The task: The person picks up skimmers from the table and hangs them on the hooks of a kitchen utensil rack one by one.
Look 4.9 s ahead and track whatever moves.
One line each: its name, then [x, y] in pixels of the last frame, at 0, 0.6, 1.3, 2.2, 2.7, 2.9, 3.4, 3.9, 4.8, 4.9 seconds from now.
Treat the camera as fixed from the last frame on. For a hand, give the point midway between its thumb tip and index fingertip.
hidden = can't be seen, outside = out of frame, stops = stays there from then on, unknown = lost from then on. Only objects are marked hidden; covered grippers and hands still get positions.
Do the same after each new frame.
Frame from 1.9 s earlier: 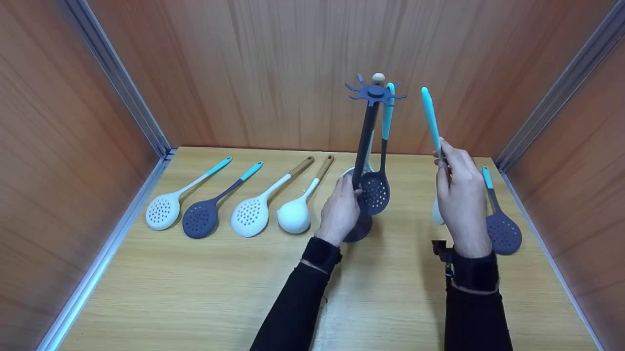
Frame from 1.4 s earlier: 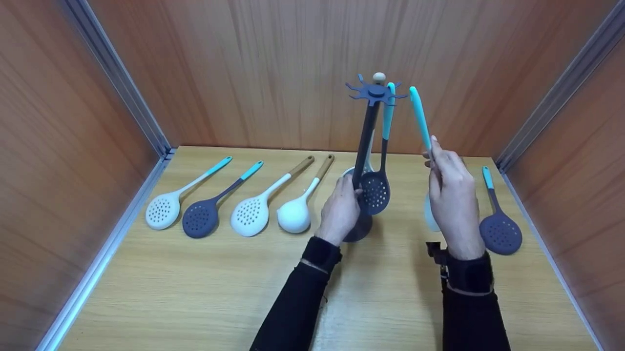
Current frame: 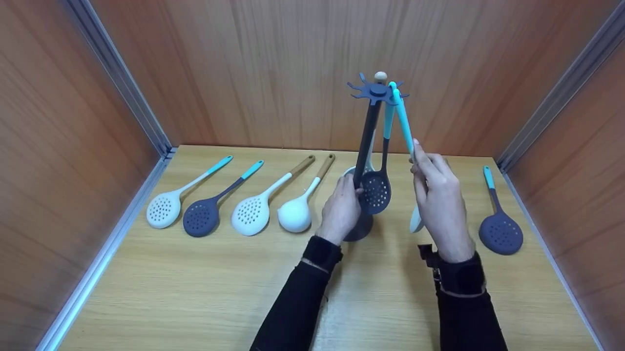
white skimmer with turquoise handle: [412, 156] [394, 164] stops
right hand: [410, 156] [390, 159] [403, 157] [452, 155] [463, 165] [465, 169] [480, 182] [485, 192] [483, 201] [482, 202]

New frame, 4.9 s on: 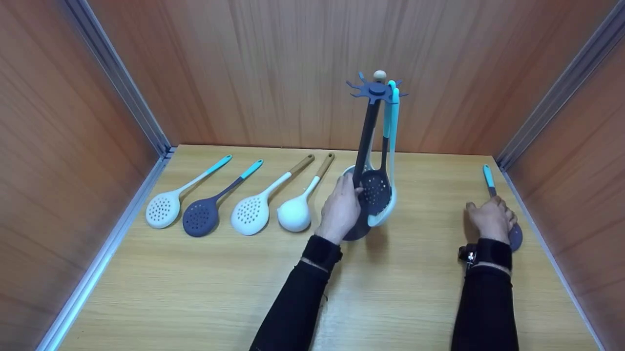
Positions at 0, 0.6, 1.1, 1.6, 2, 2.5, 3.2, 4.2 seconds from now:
dark gray skimmer with turquoise handle: [496, 208] [494, 207] [491, 207] [483, 206] [477, 204] [479, 197] [478, 178] [487, 159]
right hand: [482, 200] [482, 202] [478, 204] [477, 200] [472, 198] [469, 191] [473, 181] [482, 163]

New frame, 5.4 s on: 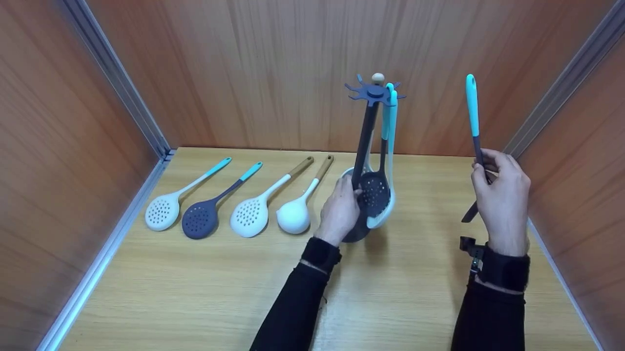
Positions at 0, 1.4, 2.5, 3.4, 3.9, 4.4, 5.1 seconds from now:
dark gray skimmer with turquoise handle: [478, 154] [444, 166] [421, 173] [404, 174] [392, 172] [384, 170] [390, 168]
right hand: [473, 157] [440, 172] [417, 180] [401, 181] [387, 180] [379, 179] [385, 174]

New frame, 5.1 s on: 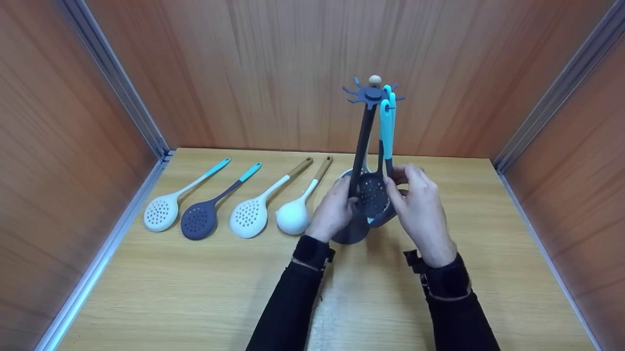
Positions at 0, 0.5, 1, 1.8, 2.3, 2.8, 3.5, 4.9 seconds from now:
dark gray skimmer with turquoise handle: [390, 169] [404, 163] stops
dark utensil rack with hooks: [359, 159] [371, 158] stops
left hand: [352, 191] [361, 190] [363, 191] [333, 180] [311, 181] [303, 186] stops
right hand: [385, 175] [401, 168] [406, 164] [376, 167] [370, 165] [362, 172] [359, 180] [358, 181]

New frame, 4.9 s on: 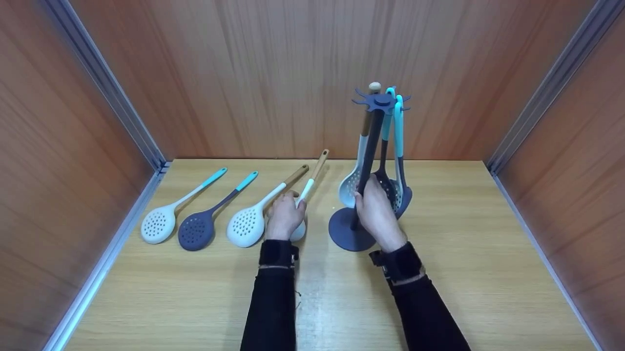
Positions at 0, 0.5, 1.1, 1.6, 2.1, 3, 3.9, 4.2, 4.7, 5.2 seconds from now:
white ladle with wooden handle: [305, 193] [303, 185] [304, 173] [301, 169] [297, 164] [305, 159] [324, 157] [327, 155] stops
left hand: [297, 197] [297, 192] [298, 184] [297, 179] [293, 174] [301, 168] [316, 164] stops

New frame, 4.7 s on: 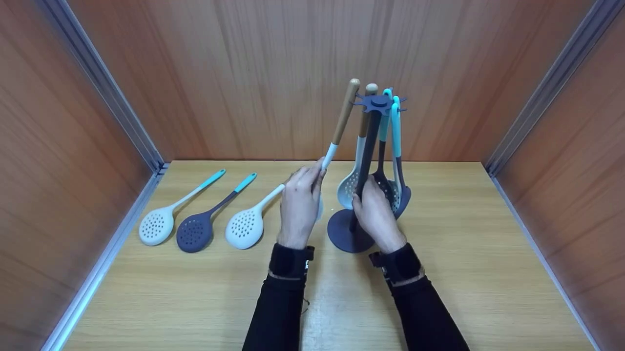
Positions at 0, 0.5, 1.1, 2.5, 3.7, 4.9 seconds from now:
white ladle with wooden handle: [329, 156] [328, 157] [330, 159] [339, 158] stops
left hand: [320, 165] [317, 165] [320, 168] [321, 174] [298, 174] [276, 189]

